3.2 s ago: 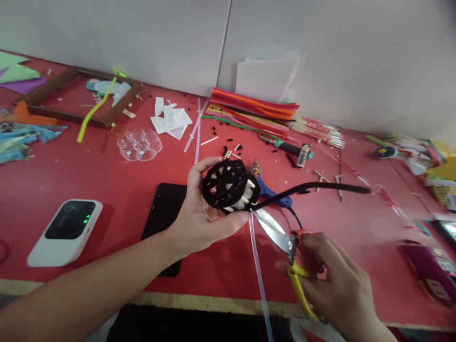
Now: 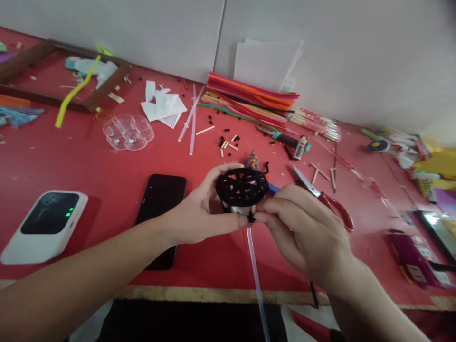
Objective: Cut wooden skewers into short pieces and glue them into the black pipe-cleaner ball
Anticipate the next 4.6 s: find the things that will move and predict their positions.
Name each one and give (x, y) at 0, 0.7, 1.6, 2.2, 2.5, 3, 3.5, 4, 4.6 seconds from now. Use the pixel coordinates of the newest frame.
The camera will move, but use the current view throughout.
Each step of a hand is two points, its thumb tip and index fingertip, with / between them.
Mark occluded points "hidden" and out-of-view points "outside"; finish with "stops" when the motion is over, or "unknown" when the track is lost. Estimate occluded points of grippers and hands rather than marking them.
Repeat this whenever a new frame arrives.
black pipe-cleaner ball with wooden struts: (242, 192) (245, 193) (211, 159) (217, 168) (229, 171) (246, 182) (239, 180) (238, 186) (238, 193)
black pipe-cleaner length: (266, 168) (266, 168) (263, 172) (269, 158) (273, 151) stops
left hand: (253, 222)/(245, 172) (254, 224)/(251, 182) (226, 170)/(218, 159) (232, 180)/(219, 162) (237, 190)/(222, 168) (243, 194)/(232, 176) (248, 205)/(238, 176) (253, 216)/(237, 174) (256, 220)/(235, 176)
right hand: (261, 213)/(253, 213) (263, 211)/(257, 217) (275, 174)/(263, 170) unknown

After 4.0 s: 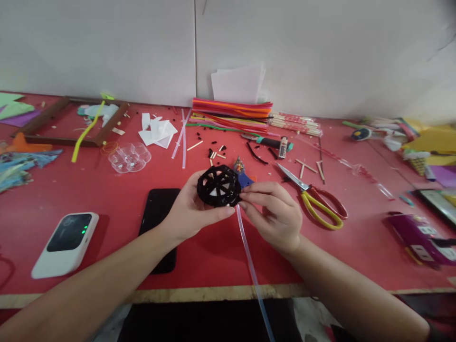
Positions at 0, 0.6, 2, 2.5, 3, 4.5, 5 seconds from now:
black pipe-cleaner ball with wooden struts: (219, 187) (220, 193) (193, 171) (196, 178) (198, 179) (197, 171) (212, 181)
blue hot glue gun: (243, 177) (243, 177) (277, 182) (274, 193) (274, 194) hidden (239, 178)
left hand: (234, 210)/(218, 178) (237, 213)/(216, 179) (212, 187)/(203, 168) (217, 194)/(202, 160) (219, 194)/(198, 155) (216, 188)/(206, 176) (228, 198)/(215, 180)
right hand: (243, 201)/(239, 199) (243, 205)/(245, 210) (263, 198)/(259, 193) (264, 211)/(266, 206) (265, 209)/(266, 209) unknown

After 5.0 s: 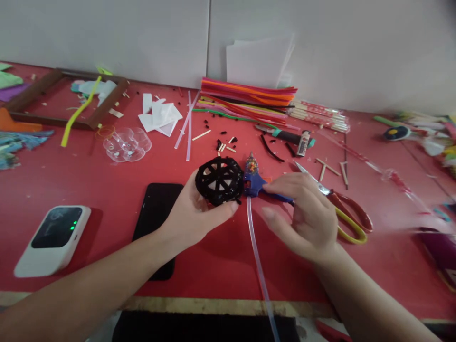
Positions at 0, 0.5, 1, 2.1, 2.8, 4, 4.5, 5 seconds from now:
black pipe-cleaner ball with wooden struts: (220, 181) (233, 193) (236, 199) (238, 203) (235, 199) (228, 173) (243, 182) (254, 183)
left hand: (239, 204)/(223, 180) (246, 219)/(234, 185) (248, 228)/(242, 195) (249, 236)/(245, 216) (247, 230)/(246, 208) (213, 174)/(236, 179) (227, 190)/(236, 181) (228, 201)/(228, 182)
right hand: (262, 206)/(260, 188) (247, 217)/(251, 206) (248, 219)/(247, 215) (252, 223)/(247, 223) (257, 215)/(250, 214) (260, 201)/(264, 211) (257, 213)/(261, 195) (268, 203)/(265, 197)

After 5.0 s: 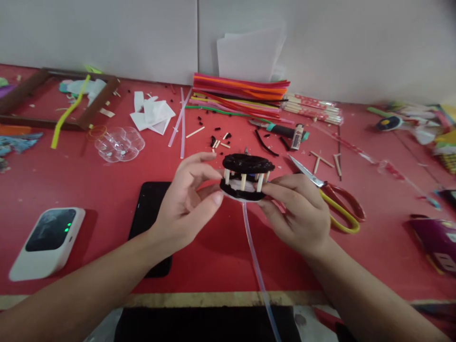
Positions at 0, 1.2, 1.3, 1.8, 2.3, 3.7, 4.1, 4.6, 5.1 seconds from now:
black pipe-cleaner ball with wooden struts: (246, 177) (236, 181) (239, 184) (240, 187) (240, 188) (243, 191) (242, 192) (238, 186) (236, 185)
left hand: (221, 196)/(220, 177) (240, 216)/(230, 175) (240, 220)/(229, 174) (239, 221)/(228, 174) (241, 221)/(231, 180) (241, 215)/(240, 186) (240, 218)/(240, 189) (233, 205)/(234, 185) (238, 217)/(225, 182)
right hand: (261, 197)/(257, 190) (257, 215)/(261, 190) (250, 219)/(252, 203) (249, 212)/(248, 211) (250, 210)/(244, 209) (251, 211)/(247, 212) (253, 211)/(248, 214) (253, 203)/(246, 200) (249, 205)/(248, 206)

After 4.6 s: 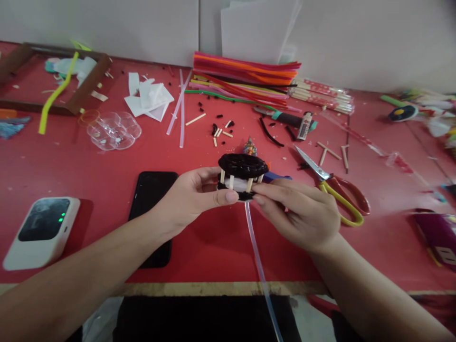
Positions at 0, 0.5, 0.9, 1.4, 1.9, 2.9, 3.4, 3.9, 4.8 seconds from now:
black pipe-cleaner ball with wooden struts: (242, 177) (239, 176) (240, 177) (235, 174) (225, 156) (245, 175) (237, 166) (226, 172) (227, 180)
left hand: (236, 196)/(237, 175) (241, 209)/(227, 173) (243, 206)/(231, 174) (241, 199)/(227, 171) (210, 149)/(231, 164) (242, 186)/(243, 174) (221, 176)/(240, 165) (228, 191)/(219, 158) (269, 211)/(257, 170)
right hand: (258, 195)/(249, 192) (253, 196)/(252, 198) (263, 191)/(258, 196) (267, 190)/(262, 198) (293, 159)/(294, 182) (251, 199)/(248, 192) (266, 202)/(283, 175) (266, 207)/(290, 175) (294, 291)/(254, 192)

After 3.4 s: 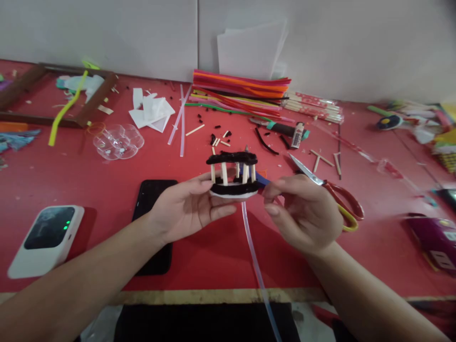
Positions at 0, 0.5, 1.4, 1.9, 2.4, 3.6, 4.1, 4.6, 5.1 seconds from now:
black pipe-cleaner ball with wooden struts: (233, 175) (223, 180) (225, 188) (227, 192) stops
blue hot glue gun: (250, 174) (250, 174) (250, 174) (250, 174) (250, 174) (258, 177) (252, 175) (302, 145) (305, 141)
short wooden skewer piece: hidden hidden hidden hidden hidden hidden (205, 130) (196, 159) (197, 154)
left hand: (218, 184)/(235, 174) (226, 198)/(217, 166) (262, 216)/(251, 178) (230, 126)/(231, 121) (260, 190)/(258, 193) (213, 124)/(220, 124) (200, 130)/(211, 129) (195, 150)/(200, 145) (203, 157)/(203, 154)
right hand: (261, 208)/(273, 183) (261, 212)/(279, 183) (285, 289)/(247, 198) (238, 239)/(228, 217) (241, 242)/(232, 226) (268, 186)/(261, 174) (264, 192)/(255, 173) (298, 174)/(273, 160) (294, 186)/(294, 173)

